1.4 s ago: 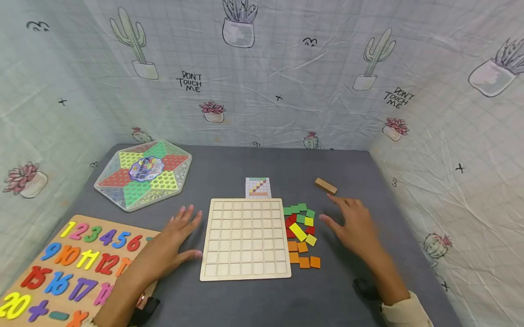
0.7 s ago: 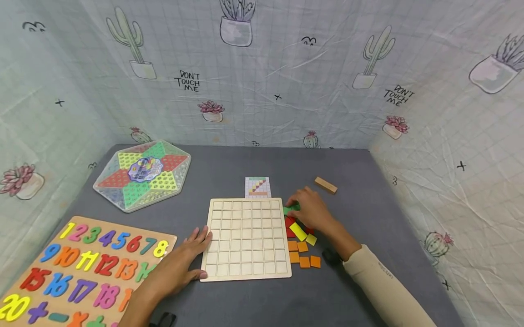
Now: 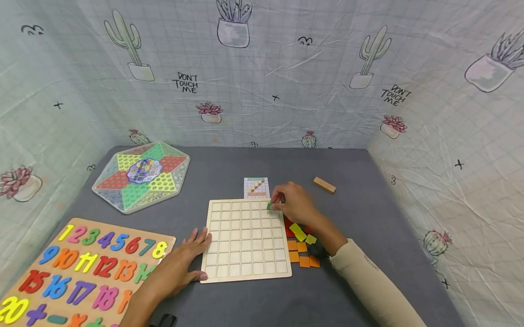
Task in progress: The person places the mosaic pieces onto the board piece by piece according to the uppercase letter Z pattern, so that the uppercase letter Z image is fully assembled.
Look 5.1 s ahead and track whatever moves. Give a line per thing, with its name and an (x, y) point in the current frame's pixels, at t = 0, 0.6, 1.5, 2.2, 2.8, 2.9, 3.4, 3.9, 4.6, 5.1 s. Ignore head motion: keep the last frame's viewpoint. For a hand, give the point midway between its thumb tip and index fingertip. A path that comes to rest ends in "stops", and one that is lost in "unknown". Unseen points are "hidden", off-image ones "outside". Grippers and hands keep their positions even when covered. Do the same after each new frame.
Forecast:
green square tile: (270, 206) (229, 206) stops
green square tile: (293, 208) (293, 208) hidden (293, 209) (274, 204) (267, 204) (238, 207) stops
right hand: (270, 207) (228, 205) (240, 203) (291, 209) (273, 203) (267, 203) (239, 207) (235, 206) (244, 204) (296, 207)

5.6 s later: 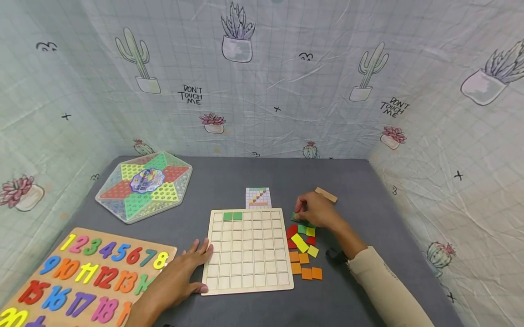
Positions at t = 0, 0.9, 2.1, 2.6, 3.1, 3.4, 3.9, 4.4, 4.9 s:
green square tile: (296, 217) (249, 215) stops
green square tile: (302, 229) hidden (302, 228) (301, 229) (280, 216) (264, 215) (256, 215) stops
right hand: (294, 216) (249, 215) (298, 225) (301, 227) (281, 217) (265, 215) (256, 215) (258, 213) (291, 214)

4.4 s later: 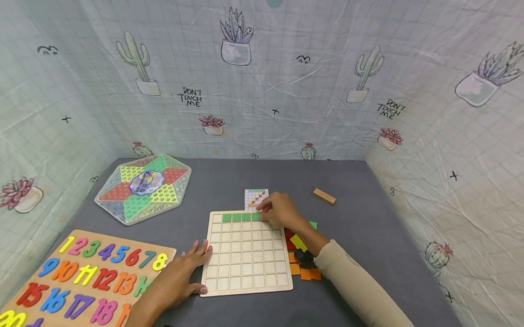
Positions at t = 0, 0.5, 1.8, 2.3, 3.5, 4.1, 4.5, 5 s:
green square tile: (313, 225) hidden (276, 218) (264, 217) stops
red quarter-circle tile: (292, 229) (292, 229) hidden hidden (292, 227) (270, 224) (265, 224) (265, 225)
right hand: (257, 215) (290, 215) (276, 217) (265, 216) (292, 226) (270, 223) (264, 224) (281, 224)

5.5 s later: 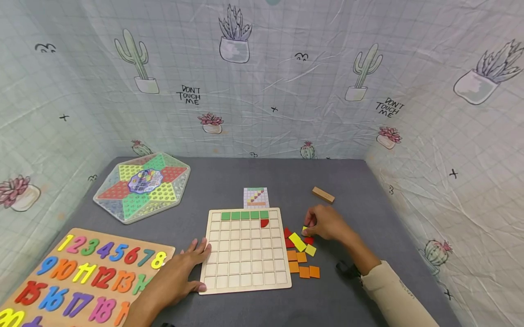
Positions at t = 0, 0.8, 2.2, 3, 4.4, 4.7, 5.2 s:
red quarter-circle tile: (287, 233) (287, 233) (287, 233) (287, 233) (278, 223) (267, 229) (255, 232)
yellow square tile: (306, 230) (305, 237) (257, 222) stops
right hand: (304, 231) (301, 233) (257, 222) (271, 224) (273, 223) (264, 228) (255, 231)

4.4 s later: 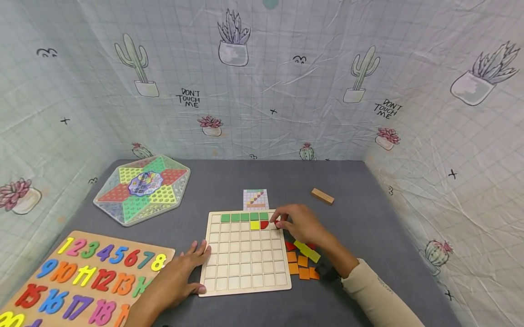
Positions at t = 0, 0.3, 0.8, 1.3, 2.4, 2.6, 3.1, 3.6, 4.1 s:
red quarter-circle tile: (278, 224) (266, 231) (255, 234) stops
yellow square tile: (299, 244) (299, 244) (299, 244) (299, 244) (299, 241) (299, 241) (277, 232) (252, 232) (244, 235)
right hand: (272, 224) (263, 230) (255, 232) (257, 231) (298, 245) (297, 241) (272, 230) (250, 232) (243, 235)

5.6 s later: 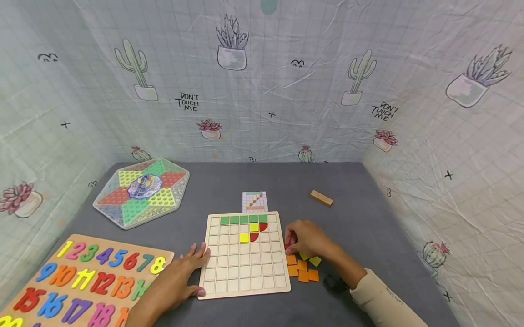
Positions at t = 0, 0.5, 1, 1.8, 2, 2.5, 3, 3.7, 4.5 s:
red quarter-circle tile: (289, 245) (274, 242) (249, 247) (244, 248) stops
right hand: (286, 249) (272, 243) (248, 246) (244, 249) (253, 245) (290, 248) (303, 258) (300, 256) (298, 255)

